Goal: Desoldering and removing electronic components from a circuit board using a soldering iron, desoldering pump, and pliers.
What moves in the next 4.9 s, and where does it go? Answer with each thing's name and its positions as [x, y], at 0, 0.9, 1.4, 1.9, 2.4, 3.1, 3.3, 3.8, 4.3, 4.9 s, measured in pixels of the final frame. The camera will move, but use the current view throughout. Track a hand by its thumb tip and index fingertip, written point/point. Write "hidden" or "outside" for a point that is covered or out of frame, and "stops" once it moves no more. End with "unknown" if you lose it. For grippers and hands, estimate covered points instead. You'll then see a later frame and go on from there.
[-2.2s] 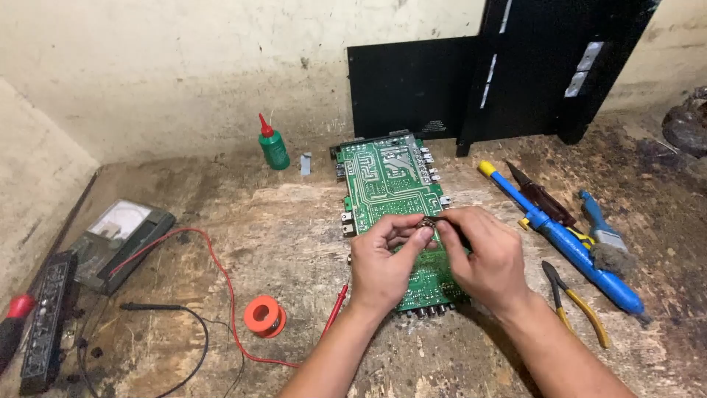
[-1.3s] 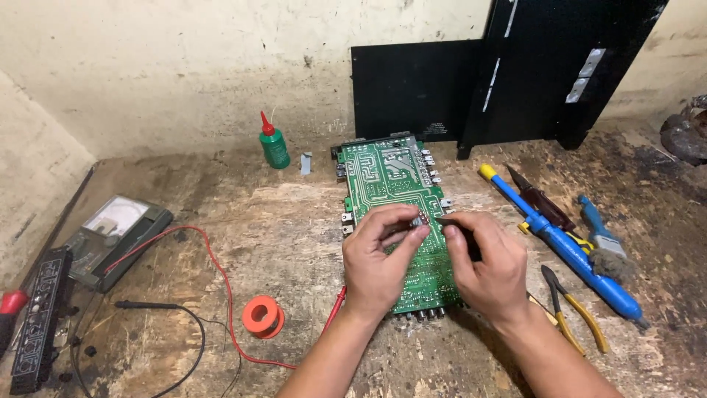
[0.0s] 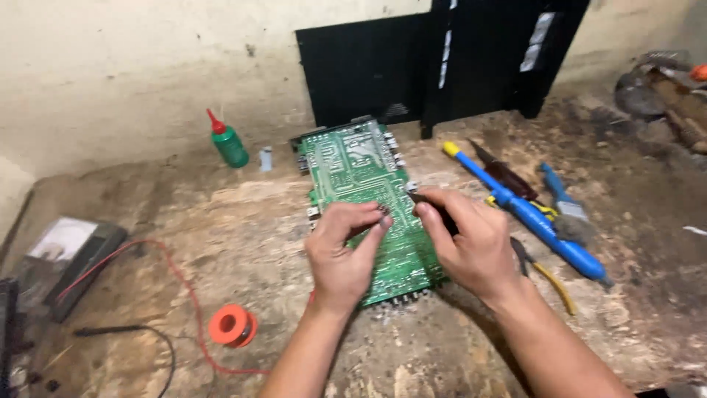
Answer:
small metal potentiometer: [382, 212] [388, 213] [389, 215] [392, 215] [396, 215] [390, 214] [392, 215] [380, 212] [385, 213] [380, 209]
orange and black utility knife: [444, 217] [424, 224] [429, 226] [426, 226] [431, 228] [436, 225] [433, 228] [476, 187] [425, 223] [425, 225]
right hand: [420, 205]/[414, 197] [406, 220]/[402, 215] [408, 220]/[399, 213] [408, 220]/[401, 214] [405, 222]/[401, 218] [410, 216]/[402, 212] [406, 219]/[400, 216] [460, 178]/[459, 173] [403, 214]/[399, 208] [401, 212]/[395, 210]

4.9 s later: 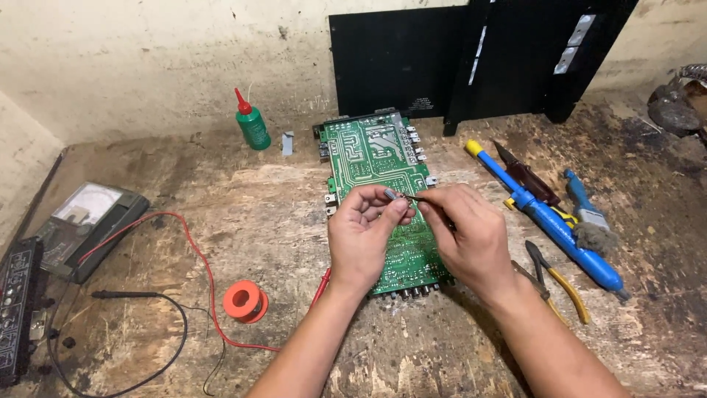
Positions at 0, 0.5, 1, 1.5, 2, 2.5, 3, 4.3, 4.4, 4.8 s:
orange and black utility knife: [444, 218] [477, 192] [448, 216] [456, 211] [450, 214] stops
left hand: [401, 203]/[393, 194] [403, 205]/[392, 195] [389, 196]/[402, 192] [407, 207]/[401, 191] stops
right hand: [421, 203]/[414, 200] [459, 180]/[459, 176] [424, 205]/[422, 198] [433, 198]/[431, 192] [425, 201]/[426, 198] stops

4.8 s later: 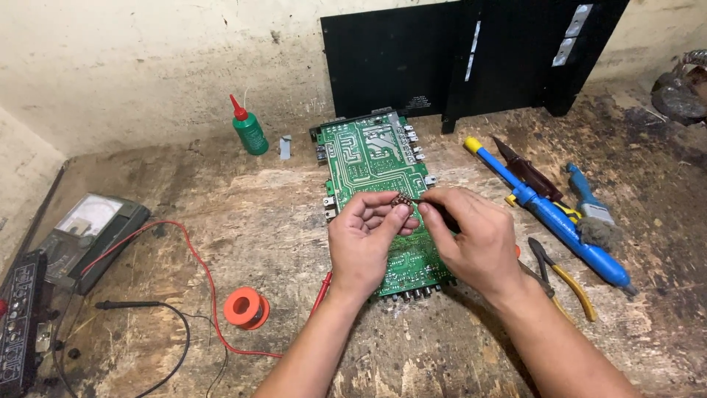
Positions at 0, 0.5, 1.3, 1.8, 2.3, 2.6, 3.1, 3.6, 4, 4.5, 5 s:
orange and black utility knife: [446, 217] [444, 218] [469, 198] [446, 218] stops
right hand: [425, 205]/[419, 200] [426, 207]/[421, 204] [450, 186]/[448, 185] [427, 207]/[420, 203] [429, 208]/[423, 205] [428, 208]/[422, 205] [429, 207]/[422, 205] [427, 206]/[423, 203] [428, 207]/[421, 206] [434, 207]/[426, 205] [427, 204]/[421, 202]

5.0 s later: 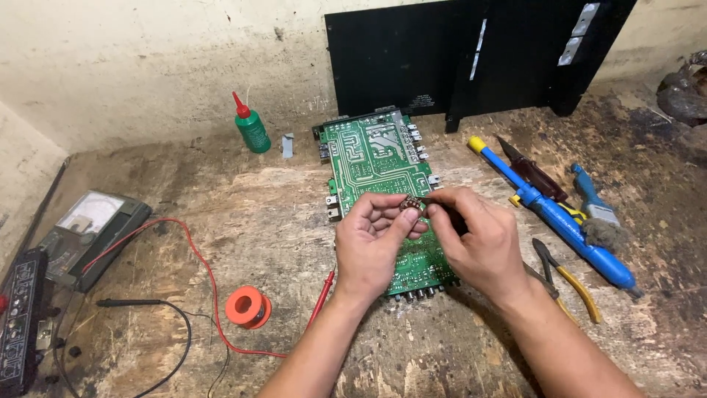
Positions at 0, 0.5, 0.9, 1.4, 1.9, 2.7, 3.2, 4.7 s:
small metal potentiometer: [412, 205] [415, 206] [415, 209] [417, 208] [382, 192] [389, 194] [373, 191] [373, 189]
orange and black utility knife: [455, 218] [507, 178] [464, 217] [462, 218] [491, 217] [540, 215] stops
long-nose pliers with dark red handles: [534, 174] [534, 174] [534, 174] [534, 174] [534, 174] [590, 92] [444, 189] [423, 204]
left hand: [412, 215]/[405, 200] [417, 217]/[409, 201] [417, 218]/[407, 201] [417, 217]/[410, 202] [381, 198]/[377, 185] [389, 203]/[386, 186] [377, 202]/[367, 184] [375, 198]/[366, 181]
right hand: [432, 203]/[426, 201] [488, 164]/[487, 160] [444, 206]/[437, 202] [438, 206]/[434, 202] [565, 156]/[563, 140] [590, 125]/[588, 130] [440, 208]/[450, 212] [422, 217]/[444, 216]

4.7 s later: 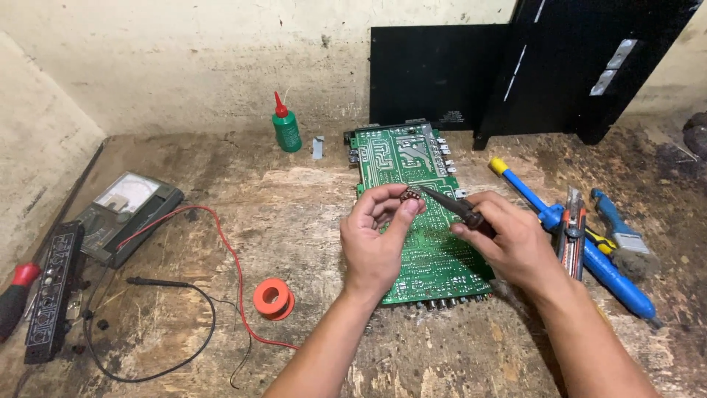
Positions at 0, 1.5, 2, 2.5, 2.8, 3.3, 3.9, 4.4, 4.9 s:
small metal potentiometer: [411, 196] [411, 196] [415, 199] [410, 197] [410, 198] [417, 200] [429, 206] stops
orange and black utility knife: [571, 233] [571, 233] [571, 233] [523, 248] [571, 211] [499, 192] [485, 222] stops
long-nose pliers with dark red handles: [466, 213] [539, 185] [576, 200] [575, 195] stops
left hand: [413, 205]/[405, 187] [414, 206]/[408, 191] [417, 207]/[411, 192] [411, 204]/[405, 191] [412, 205]/[406, 191] [419, 207]/[413, 195] [431, 213]/[424, 198] [434, 216]/[425, 199] [436, 217]/[427, 202]
right hand: [451, 227]/[472, 229] [516, 195]/[536, 202] [565, 206]/[602, 200] [521, 232]/[546, 240] [542, 212]/[542, 196] [491, 200]/[496, 185] [463, 215]/[457, 207] stops

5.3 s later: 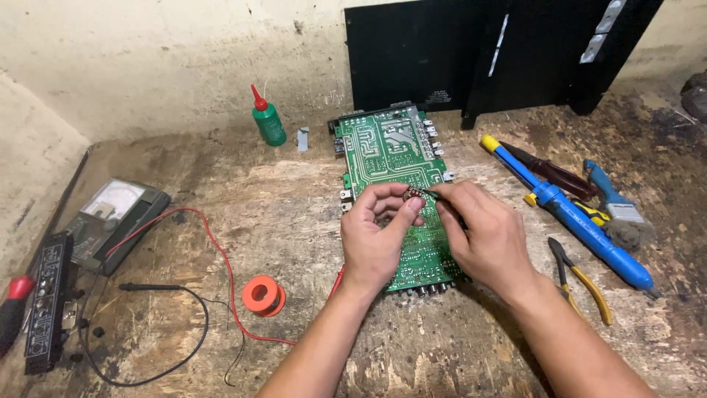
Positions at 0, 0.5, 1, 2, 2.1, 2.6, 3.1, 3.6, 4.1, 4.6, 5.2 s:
small metal potentiometer: [414, 195] [416, 196] [419, 198] [423, 199] [422, 199] [422, 201] [429, 203] [428, 203] [435, 208] [427, 208] [429, 210]
orange and black utility knife: [454, 211] [456, 214] [467, 212] [473, 213] [473, 212] [493, 209] [493, 216] [511, 209] [507, 217] [515, 210] [502, 219]
left hand: [418, 204]/[409, 188] [418, 203]/[411, 188] [420, 207]/[413, 193] [423, 208]/[418, 193] [423, 208]/[418, 192] [425, 211]/[417, 194] [431, 215]/[427, 192] [427, 208]/[430, 197] [428, 208]/[439, 202] [418, 206]/[439, 217] [414, 205]/[441, 223]
right hand: [440, 207]/[429, 194] [435, 206]/[428, 195] [438, 205]/[434, 196] [444, 205]/[438, 197] [443, 207]/[435, 201] [455, 200]/[448, 195] [440, 206]/[436, 198] [453, 201]/[445, 195] [451, 203]/[444, 200] [460, 198]/[452, 193] [450, 205]/[438, 197]

